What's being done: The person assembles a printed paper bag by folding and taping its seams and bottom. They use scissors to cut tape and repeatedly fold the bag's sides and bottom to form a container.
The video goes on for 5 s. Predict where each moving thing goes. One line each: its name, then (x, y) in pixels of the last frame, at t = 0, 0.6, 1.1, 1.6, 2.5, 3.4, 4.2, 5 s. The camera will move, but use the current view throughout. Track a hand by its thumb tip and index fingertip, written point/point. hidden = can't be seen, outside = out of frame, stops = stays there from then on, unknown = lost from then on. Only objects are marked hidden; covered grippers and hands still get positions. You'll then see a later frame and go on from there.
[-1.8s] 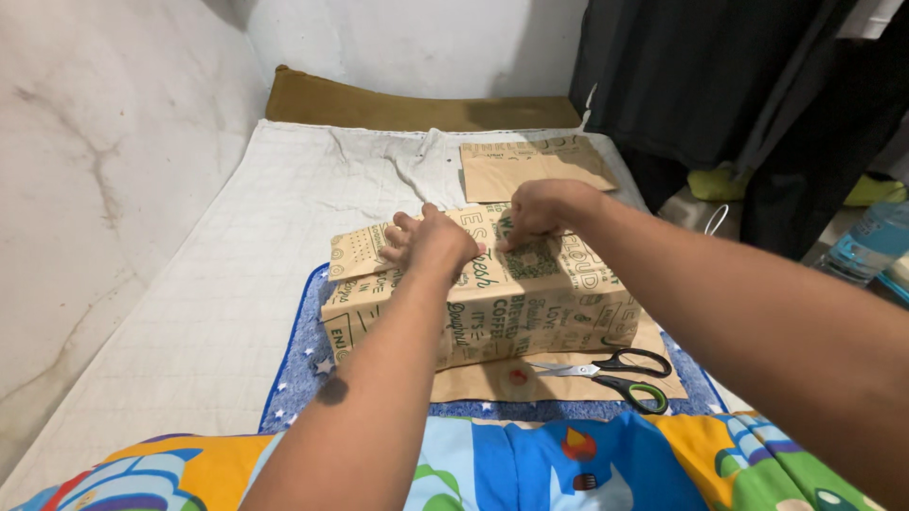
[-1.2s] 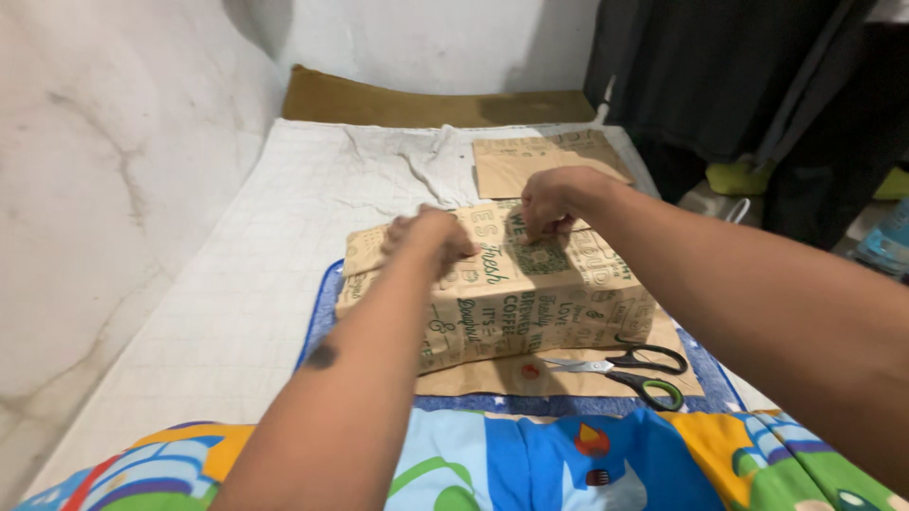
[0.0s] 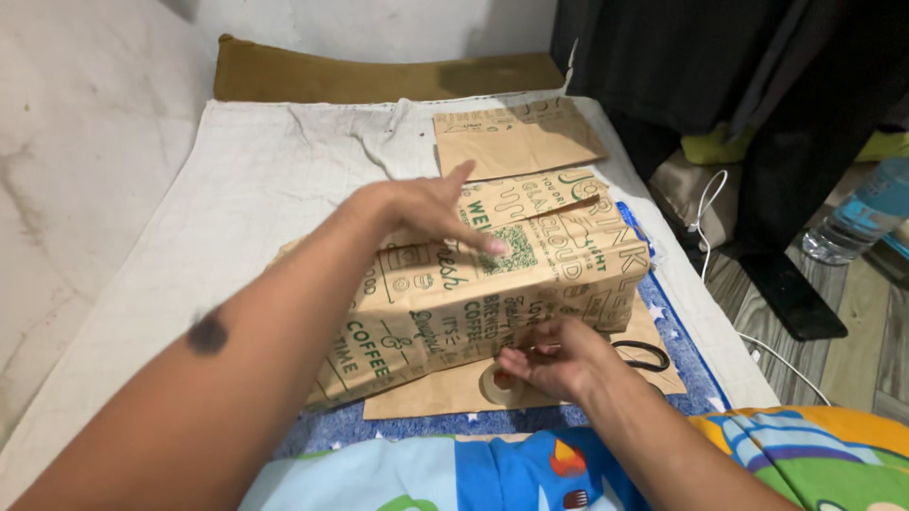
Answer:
box wrapped in printed brown paper: (469, 288) (463, 270) (426, 251) (422, 266) (423, 264) (418, 269) (420, 266) (412, 265)
left hand: (498, 265)/(463, 169) (455, 238)/(453, 206) (483, 284)/(437, 217) (494, 272)/(446, 234) (517, 266)/(470, 215) (519, 270)/(487, 222) (503, 295)/(504, 265) (500, 276)/(490, 267)
right hand: (535, 332)/(525, 336) (519, 337)/(515, 336) (495, 345)/(476, 340) (545, 329)/(538, 310) (555, 259)/(549, 250) (562, 289)/(567, 250) (553, 295)/(546, 281) (563, 269)/(569, 253)

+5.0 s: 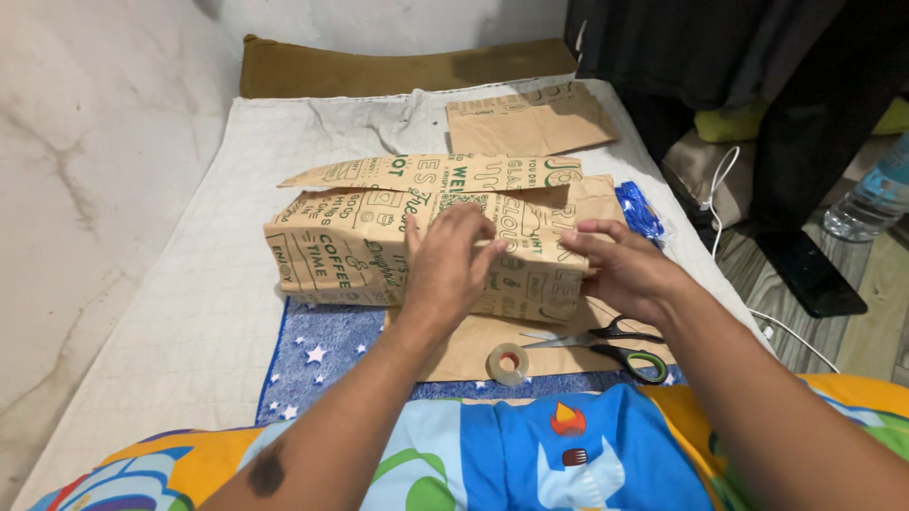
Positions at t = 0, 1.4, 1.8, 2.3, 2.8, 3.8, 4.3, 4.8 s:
left hand: (506, 242)/(496, 234) (509, 243)/(479, 205) (501, 257)/(479, 196) (505, 273)/(482, 194) (496, 268)/(464, 200) (486, 234)/(464, 189) (490, 236)/(464, 190) (478, 227)/(437, 176)
right hand: (568, 237)/(575, 223) (549, 241)/(531, 224) (539, 296)/(537, 289) (545, 295)/(546, 278) (483, 307)/(489, 279) (495, 273)/(484, 268) (499, 276)/(490, 278) (497, 284)/(492, 289)

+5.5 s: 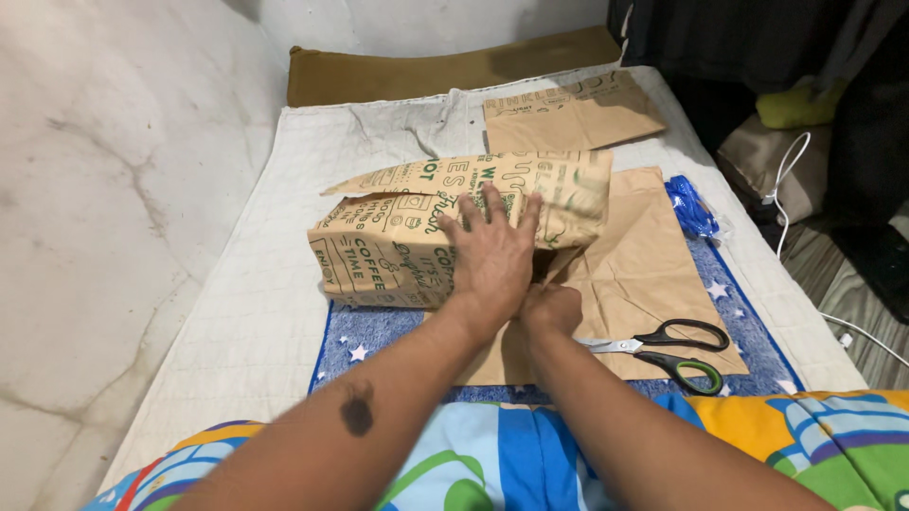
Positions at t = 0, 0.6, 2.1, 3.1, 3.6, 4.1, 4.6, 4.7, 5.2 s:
box wrapped in printed brown paper: (454, 231) (451, 233) (450, 239) (452, 236) (458, 238) (462, 224) (426, 221) (430, 216) (411, 213)
left hand: (522, 271)/(530, 194) (516, 291)/(536, 245) (543, 327)/(532, 317) (533, 266)/(491, 190) (563, 297)/(492, 193) (507, 261)/(491, 196) (414, 278)/(423, 203) (419, 277)/(427, 201) (413, 245)/(429, 192)
right hand: (530, 286)/(528, 303) (535, 282)/(533, 294) (543, 279)/(543, 292) (512, 283)/(514, 267) (531, 280)/(519, 264) (502, 292)/(488, 284) (573, 281)/(568, 281) (552, 304)/(557, 262) (458, 293)/(453, 271)

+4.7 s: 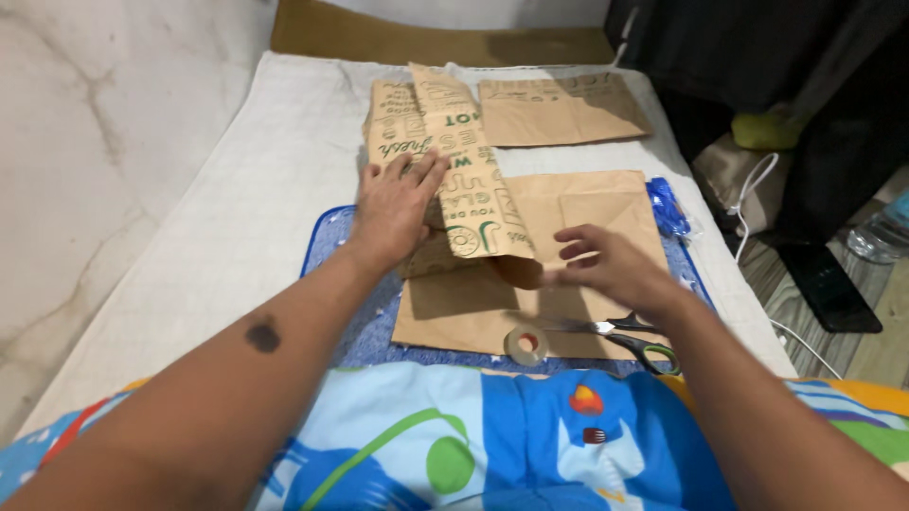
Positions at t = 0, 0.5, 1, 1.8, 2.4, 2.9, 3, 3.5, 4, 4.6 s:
box wrapped in printed brown paper: (443, 176) (427, 169) (428, 173) (430, 185) (434, 186) (433, 186) (436, 188) (428, 194) (436, 191) (435, 190)
left hand: (422, 238)/(444, 160) (419, 205)/(445, 152) (415, 234)/(430, 154) (410, 250)/(409, 263) (427, 247)/(392, 233) (417, 218)/(419, 222) (418, 222)/(422, 228) (430, 205)/(407, 197) (492, 209)/(500, 192) (478, 186)/(481, 181)
right hand: (555, 279)/(561, 240) (468, 256)/(464, 234) (533, 251)/(516, 246) (514, 290)/(495, 267) (511, 251)/(511, 241) (495, 175)/(510, 213) (486, 187)/(507, 215) (500, 224)/(512, 231) (515, 244)/(530, 256) (497, 276)/(489, 271)

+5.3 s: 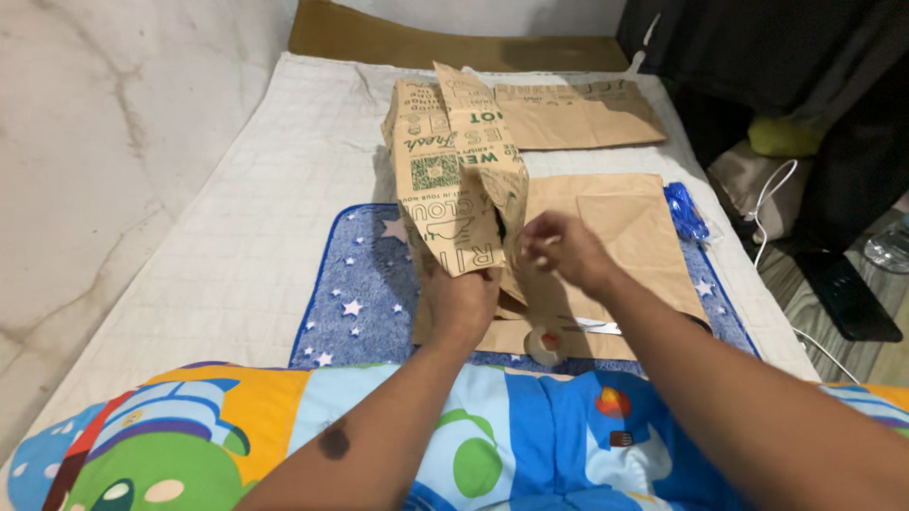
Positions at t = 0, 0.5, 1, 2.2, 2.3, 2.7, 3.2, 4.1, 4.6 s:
left hand: (511, 260)/(487, 236) (535, 289)/(503, 238) (502, 279)/(482, 241) (521, 340)/(488, 275) (521, 335)/(488, 287) (511, 309)/(490, 285) (469, 267)/(466, 258) (429, 245)/(447, 235) (462, 212)/(471, 212)
right hand: (530, 246)/(527, 237) (524, 238)/(514, 215) (524, 258)/(520, 249) (550, 274)/(531, 265) (549, 270)/(535, 265) (512, 277)/(503, 269) (513, 247)/(507, 243) (505, 199)/(529, 193) (516, 185)/(522, 204)

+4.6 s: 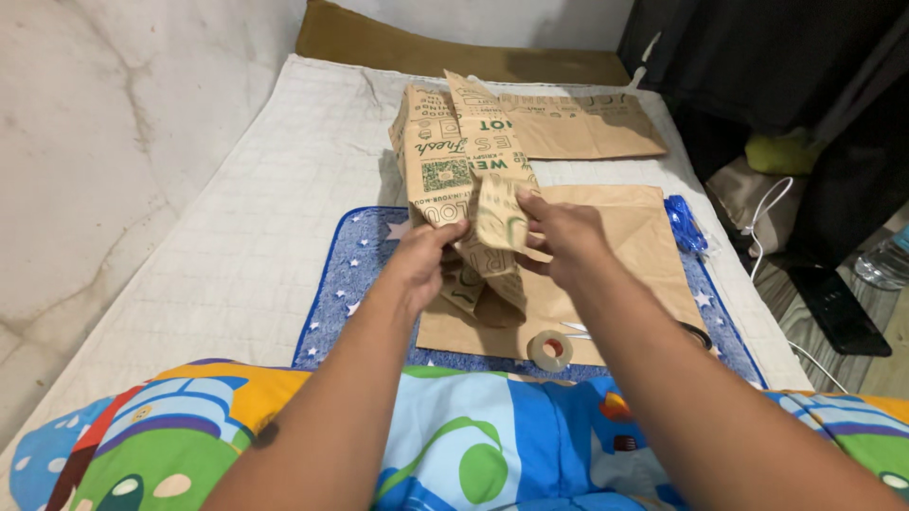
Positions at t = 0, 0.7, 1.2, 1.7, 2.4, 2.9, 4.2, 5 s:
left hand: (468, 220)/(476, 220) (471, 218)/(478, 216) (474, 228)/(480, 215) (483, 218)/(475, 220) (465, 211)/(418, 185) (512, 201)/(493, 179) (437, 203)/(414, 163) (450, 279)/(481, 236)
right hand: (523, 195)/(527, 214) (522, 221)/(507, 226) (526, 228)/(515, 240) (531, 241)/(531, 259) (549, 238)/(538, 253) (546, 245)/(539, 258) (497, 254)/(486, 254) (526, 226)/(501, 227)

